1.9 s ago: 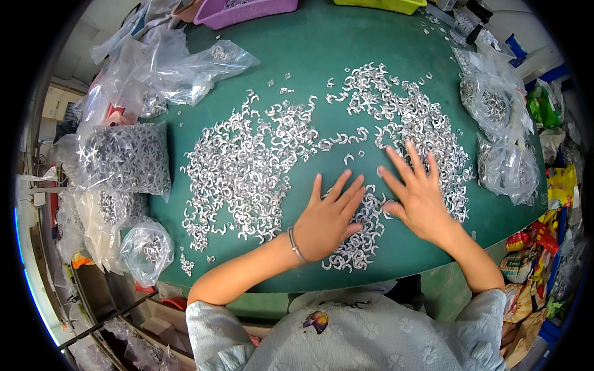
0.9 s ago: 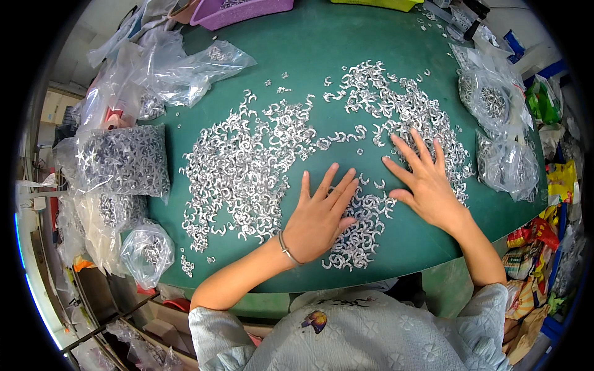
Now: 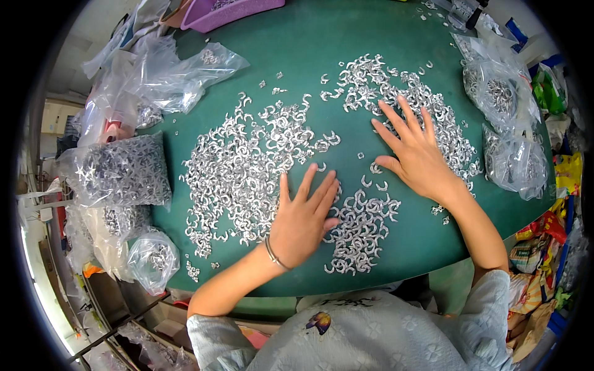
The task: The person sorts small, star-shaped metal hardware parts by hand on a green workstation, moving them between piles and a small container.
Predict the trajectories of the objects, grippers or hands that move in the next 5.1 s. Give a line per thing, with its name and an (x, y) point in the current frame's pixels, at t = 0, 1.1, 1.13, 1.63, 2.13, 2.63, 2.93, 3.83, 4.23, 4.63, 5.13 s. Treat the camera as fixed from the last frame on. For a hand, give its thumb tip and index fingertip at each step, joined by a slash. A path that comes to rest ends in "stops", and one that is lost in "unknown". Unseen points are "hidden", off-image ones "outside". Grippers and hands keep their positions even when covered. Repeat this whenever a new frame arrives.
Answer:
handful of silver crescent-shaped metal parts: hidden hidden hidden hidden hidden hidden hidden hidden hidden (377, 260) (371, 275)
left hand: (333, 221)/(337, 182) (336, 222)/(331, 178) (337, 227)/(332, 183) (339, 223)/(337, 181) (330, 214)/(340, 197) (314, 175)/(319, 161) (340, 229)/(346, 195) (376, 278)/(392, 276) (377, 251)/(407, 255) (370, 249)/(402, 251) (370, 251)/(392, 252)
right hand: (377, 164)/(378, 125) (354, 215)/(348, 169) (357, 222)/(350, 176) (364, 226)/(357, 175) (372, 230)/(362, 180) (380, 232)/(371, 180) (384, 225)/(377, 179) (382, 216)/(373, 186) (386, 244)/(377, 214) (391, 281)/(383, 256) (381, 295)/(376, 274)

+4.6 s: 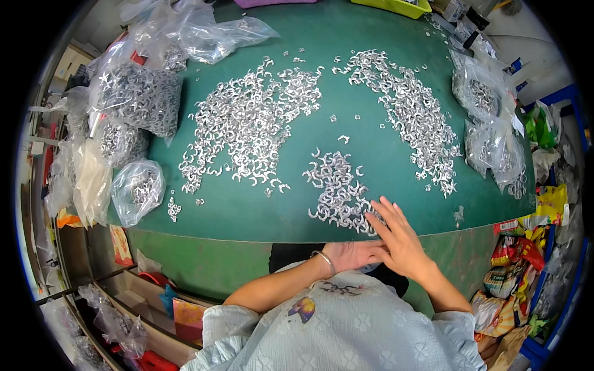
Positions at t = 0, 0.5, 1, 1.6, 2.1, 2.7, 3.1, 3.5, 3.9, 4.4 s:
handful of silver crescent-shaped metal parts: (360, 223) (350, 249) (354, 253) (346, 249) (320, 243) (186, 243) hidden hidden hidden hidden
left hand: (353, 218)/(384, 224) (352, 222)/(373, 229) (341, 223)/(365, 222) (341, 224)/(360, 227) (315, 225)/(329, 225) (174, 223)/(179, 219) (102, 134)/(102, 128) (128, 147)/(130, 134) (319, 244)/(339, 247) (313, 222)/(351, 228)
right hand: (372, 250)/(367, 217) (361, 260)/(360, 232) (356, 243)/(352, 203) (350, 252)/(344, 226) (344, 218)/(344, 191) (355, 213)/(350, 192) (353, 211)/(349, 192) (358, 207)/(354, 183) (336, 220)/(330, 177) (336, 255)/(332, 217)

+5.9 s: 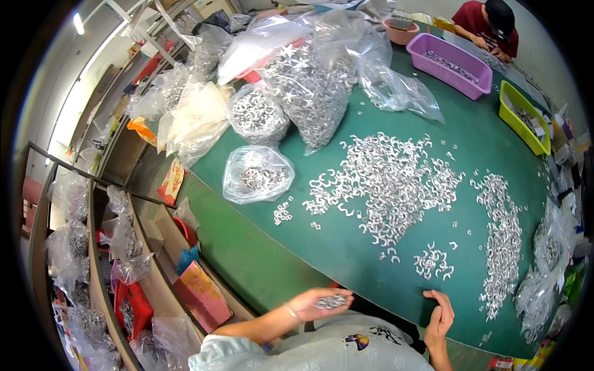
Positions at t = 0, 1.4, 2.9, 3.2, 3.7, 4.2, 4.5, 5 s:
handful of silver crescent-shaped metal parts: (432, 262) (424, 263) (241, 162) hidden hidden hidden hidden hidden
left hand: (335, 290)/(349, 291) (377, 300)/(392, 316) (232, 147)/(243, 141) (248, 98)/(249, 94) (337, 218)/(340, 196) (352, 234)/(348, 208) (384, 245)/(392, 217) (373, 234)/(377, 209)
right hand: (436, 305)/(431, 293) (410, 271)/(429, 242) (420, 309)/(417, 304) (415, 309)/(412, 303) (389, 282)/(394, 258) (373, 247)/(372, 221) (433, 228)/(432, 208) (381, 236)/(383, 208)

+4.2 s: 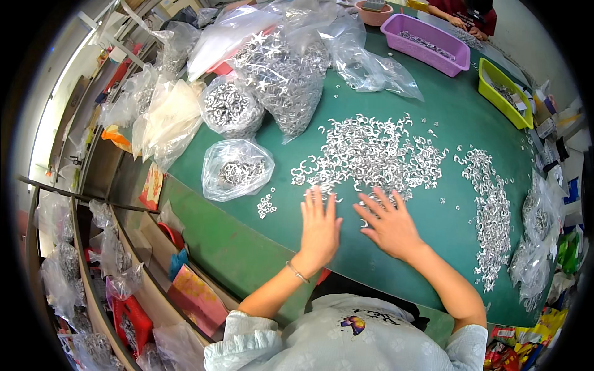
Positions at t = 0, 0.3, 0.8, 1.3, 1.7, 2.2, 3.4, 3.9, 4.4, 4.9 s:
left hand: (339, 219)/(333, 193) (373, 227)/(379, 198) (361, 217)/(362, 192) (385, 207)/(396, 179) (378, 184)/(383, 160) (374, 227)/(387, 214) (340, 204)/(347, 188) (358, 244)/(378, 213) (354, 253)/(384, 228) (359, 218)/(384, 191)
right hand: (362, 231)/(358, 204) (421, 206)/(418, 187) (369, 218)/(368, 190) (444, 193)/(440, 180) (407, 214)/(401, 198) (392, 182)/(388, 162) (399, 234)/(393, 212) (389, 251)/(399, 213) (394, 234)/(394, 203) (389, 200)/(396, 171)

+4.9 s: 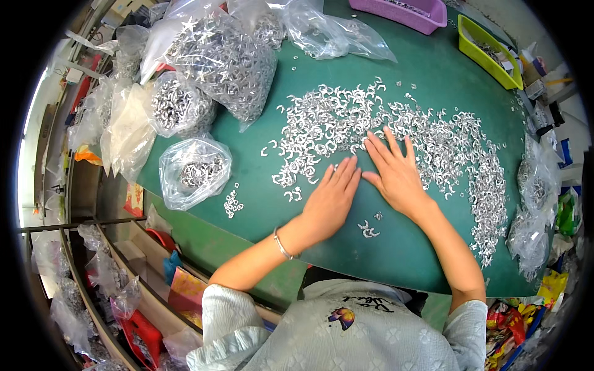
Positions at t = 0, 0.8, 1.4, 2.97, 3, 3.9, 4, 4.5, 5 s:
left hand: (335, 201)/(358, 169) (332, 229)/(357, 198) (345, 231)/(377, 207) (384, 262)/(403, 247) (384, 263)/(404, 248) (383, 268)/(405, 254) (384, 267)/(407, 255) (384, 218)/(403, 203) (391, 218)/(409, 200)
right hand: (366, 178)/(370, 145) (366, 205)/(366, 172) (380, 258)/(378, 225) (406, 245)/(411, 212) (407, 234)/(411, 202) (431, 230)/(431, 212) (435, 229)/(435, 216) (438, 225)/(441, 219) (436, 225)/(441, 215)

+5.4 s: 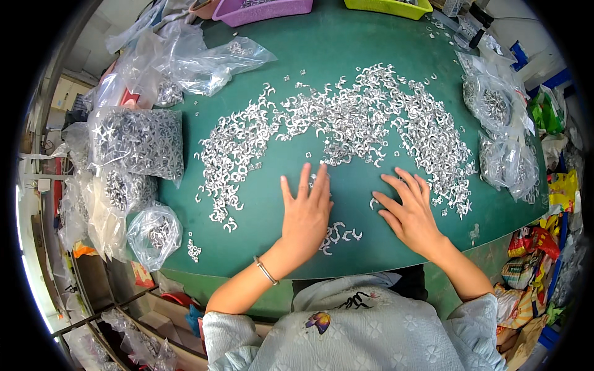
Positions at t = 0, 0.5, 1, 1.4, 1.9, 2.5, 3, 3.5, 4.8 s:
left hand: (330, 205)/(328, 177) (339, 182)/(359, 158) (313, 177)/(334, 150) (332, 197)/(352, 167) (334, 190)/(349, 160) (341, 189)/(346, 162) (314, 198)/(319, 169) (331, 228)/(354, 203) (327, 233)/(346, 204)
right hand: (382, 214)/(377, 191) (366, 211)/(376, 170) (367, 218)/(372, 177) (367, 214)/(370, 176) (367, 190)/(370, 152) (366, 215)/(362, 176) (386, 207)/(385, 171) (378, 229)/(372, 194) (388, 218)/(384, 179)

